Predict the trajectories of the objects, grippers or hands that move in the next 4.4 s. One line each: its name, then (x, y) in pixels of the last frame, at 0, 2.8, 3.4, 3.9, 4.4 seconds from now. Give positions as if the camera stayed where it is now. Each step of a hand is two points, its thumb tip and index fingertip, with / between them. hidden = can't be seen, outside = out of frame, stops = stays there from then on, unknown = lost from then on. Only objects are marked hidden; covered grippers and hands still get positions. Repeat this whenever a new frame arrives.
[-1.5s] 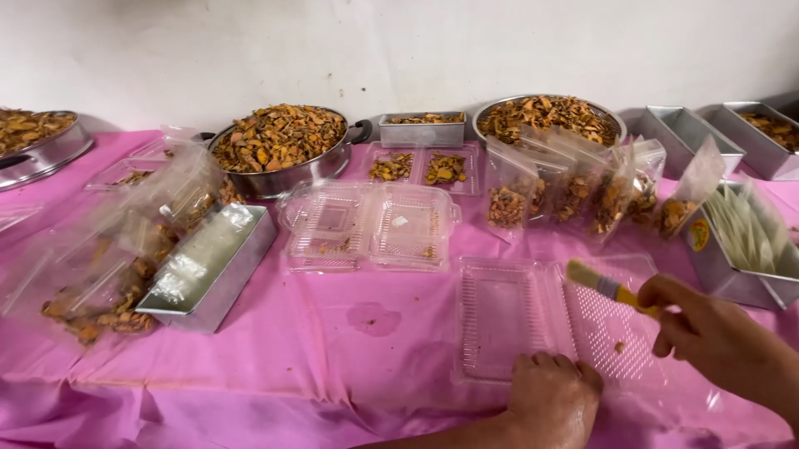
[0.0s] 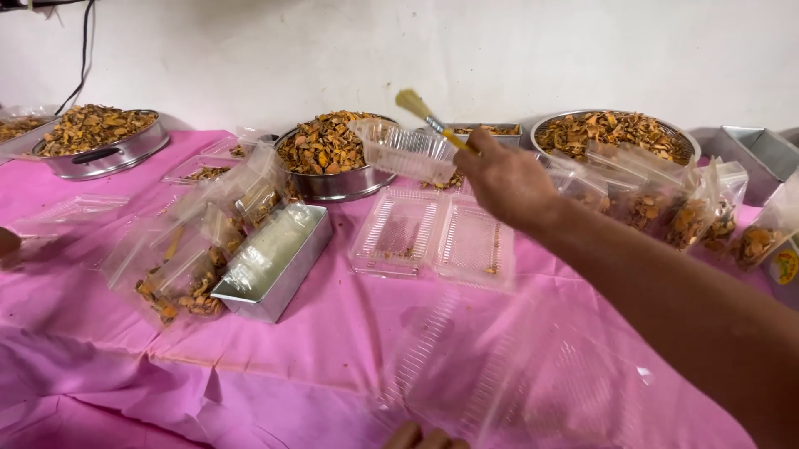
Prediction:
yellow-handled paintbrush: (441, 128) outside outside outside outside
small empty clear clamshell container: (418, 150) (442, 231) stops
right hand: (470, 162)/(463, 164) outside outside outside outside

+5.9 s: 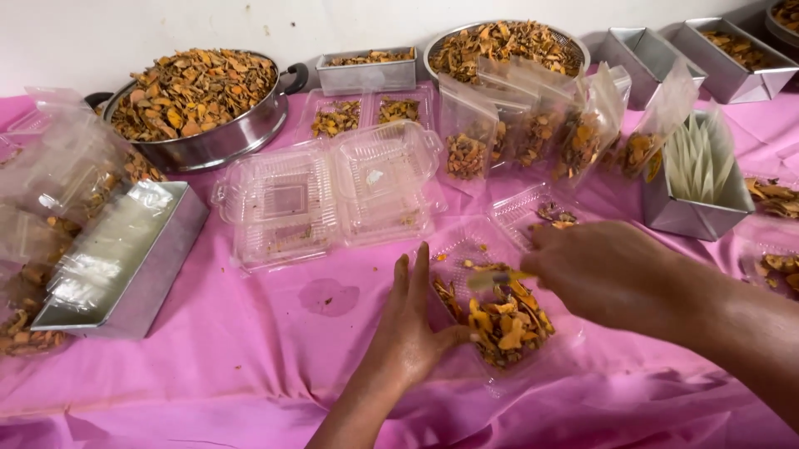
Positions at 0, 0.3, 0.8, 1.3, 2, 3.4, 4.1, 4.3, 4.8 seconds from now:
yellow-handled paintbrush: (514, 276) (470, 280) (484, 280) (515, 243) (495, 277) (545, 283) (598, 248) (611, 254) (621, 308)
clear clamshell container of dried orange slices: (531, 277) (530, 281) (530, 284) (550, 288) (548, 292) (555, 283) stops
left hand: (478, 336)/(420, 244) (482, 345)/(421, 246) (478, 346)/(424, 239) (484, 345)/(429, 234) (471, 337)/(437, 225) (477, 325)/(446, 221) (518, 312)/(527, 311) (516, 290)/(526, 300) (475, 319)/(509, 320)
right hand: (542, 272)/(539, 285) (505, 264)/(503, 279) (520, 250)/(522, 274) (558, 240)/(570, 267) (543, 248)/(540, 252) (576, 270)/(586, 282) (633, 259)/(616, 252) (645, 268)/(628, 256) (666, 332)/(642, 304)

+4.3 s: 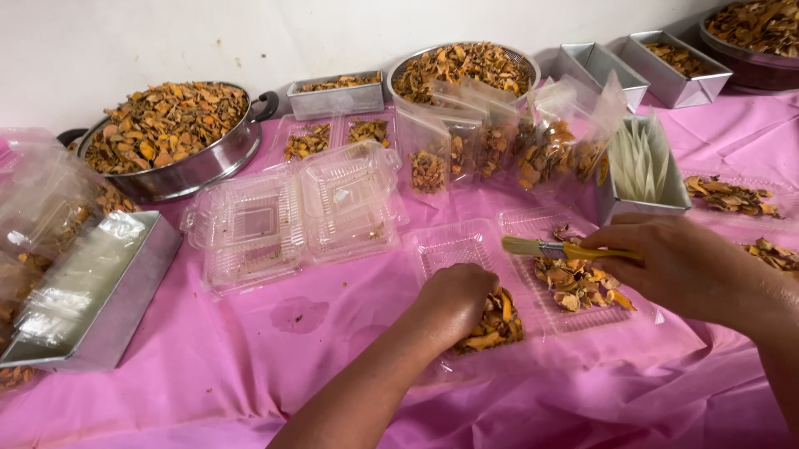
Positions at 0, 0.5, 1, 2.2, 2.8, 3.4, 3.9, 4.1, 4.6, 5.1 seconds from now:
yellow-handled paintbrush: (564, 251) (579, 302) (539, 289) (594, 305) (626, 297) (612, 300) (583, 315) (576, 308) (588, 306) (583, 305)
left hand: (479, 290)/(490, 300) (442, 321)/(475, 320) (459, 280)/(471, 274) (450, 263)/(457, 271) (457, 251)/(463, 270) (469, 296)/(474, 299) (475, 285)/(488, 285) (472, 289)/(478, 288) (472, 297)/(493, 293) (478, 297)/(490, 270)
right hand: (594, 262)/(580, 252) (620, 321)/(597, 297) (570, 319)/(552, 290) (624, 339)/(610, 305) (654, 330)/(645, 295) (645, 336)/(631, 299) (613, 348)/(599, 314) (605, 343)/(592, 314) (616, 341)/(602, 309) (607, 339)/(595, 307)

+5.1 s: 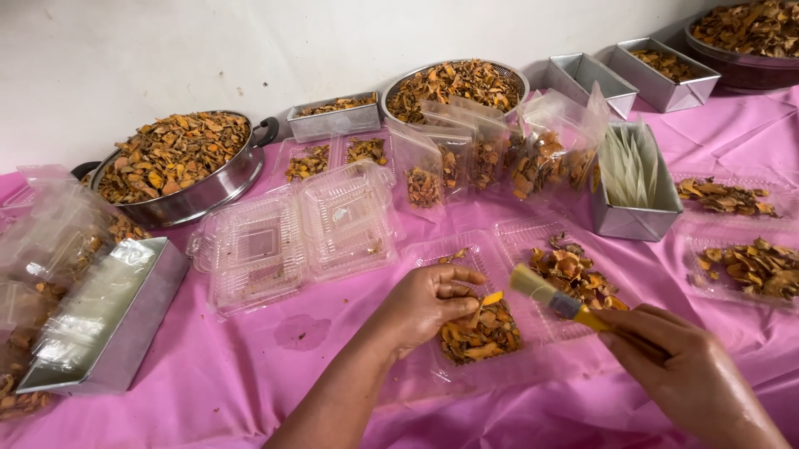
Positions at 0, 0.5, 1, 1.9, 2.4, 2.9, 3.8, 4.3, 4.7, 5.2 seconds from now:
yellow-handled paintbrush: (578, 312) (587, 290) (606, 297) (589, 301) (605, 312) (611, 306) (604, 309) (603, 309) (591, 311) (599, 313)
small dried orange slice: (491, 298) (457, 239) (446, 265) hidden hidden hidden hidden hidden hidden hidden
left hand: (473, 308)/(484, 281) (453, 252)/(467, 232) (465, 318)/(467, 331) (472, 290)/(481, 268) (439, 260)/(455, 240) (452, 262)/(463, 273) (454, 323)/(466, 323) (471, 324)/(482, 325) (418, 341)/(438, 352) (448, 337)/(456, 352)
right hand: (603, 345)/(589, 314) (610, 325)/(602, 298) (633, 332)/(625, 298) (611, 341)/(600, 311) (639, 344)/(627, 311) (645, 341)/(631, 304) (637, 345)/(623, 310) (636, 345)/(622, 310) (626, 348)/(613, 312) (633, 349)/(619, 315)

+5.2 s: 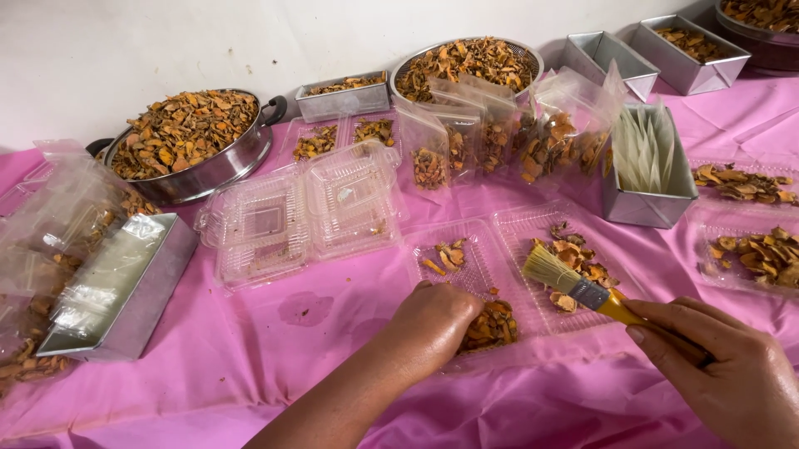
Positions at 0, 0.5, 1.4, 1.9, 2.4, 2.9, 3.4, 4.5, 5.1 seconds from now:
yellow-handled paintbrush: (603, 301) (550, 341) (586, 301) (598, 300) (584, 312) (553, 320) (595, 302) (553, 326) (564, 328)
curved dried orange slice: hidden hidden (470, 241) (466, 258) (466, 258) (466, 258) (466, 258) hidden hidden
left hand: (449, 321)/(456, 335) (472, 318)/(489, 283) (457, 252)/(465, 232) (446, 315)/(464, 325) (489, 314)/(493, 313) (481, 295)/(482, 288) (430, 291)/(444, 304) (450, 298)/(478, 271) (451, 289)/(471, 271)
right hand: (636, 338)/(623, 304) (591, 367)/(570, 334) (614, 334)/(604, 307) (628, 337)/(617, 306) (612, 350)/(598, 315) (584, 350)/(570, 322) (625, 337)/(610, 304) (581, 366)/(567, 330) (596, 357)/(578, 327)

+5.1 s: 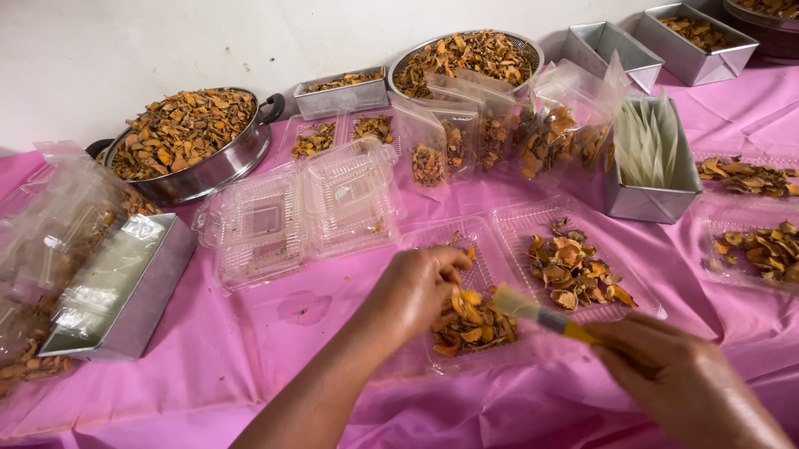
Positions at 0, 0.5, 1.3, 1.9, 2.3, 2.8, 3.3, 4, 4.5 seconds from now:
yellow-handled paintbrush: (566, 326) (604, 304) (539, 338) (593, 282) (601, 253) (610, 275) (558, 307) (617, 291) (611, 293)
left hand: (450, 287)/(470, 269) (441, 286)/(473, 277) (476, 287)/(480, 275) (434, 270)/(454, 236) (441, 295)/(454, 300) (472, 296)/(478, 285) (477, 286)/(482, 270) (440, 261)/(448, 268) (473, 311)/(486, 316)
right hand: (598, 355)/(580, 325) (638, 339)/(624, 306) (570, 360)/(555, 336) (630, 334)/(607, 291) (703, 400)/(629, 281) (666, 341)/(649, 311) (606, 334)/(574, 320) (679, 307)/(650, 293) (675, 314)/(641, 293)

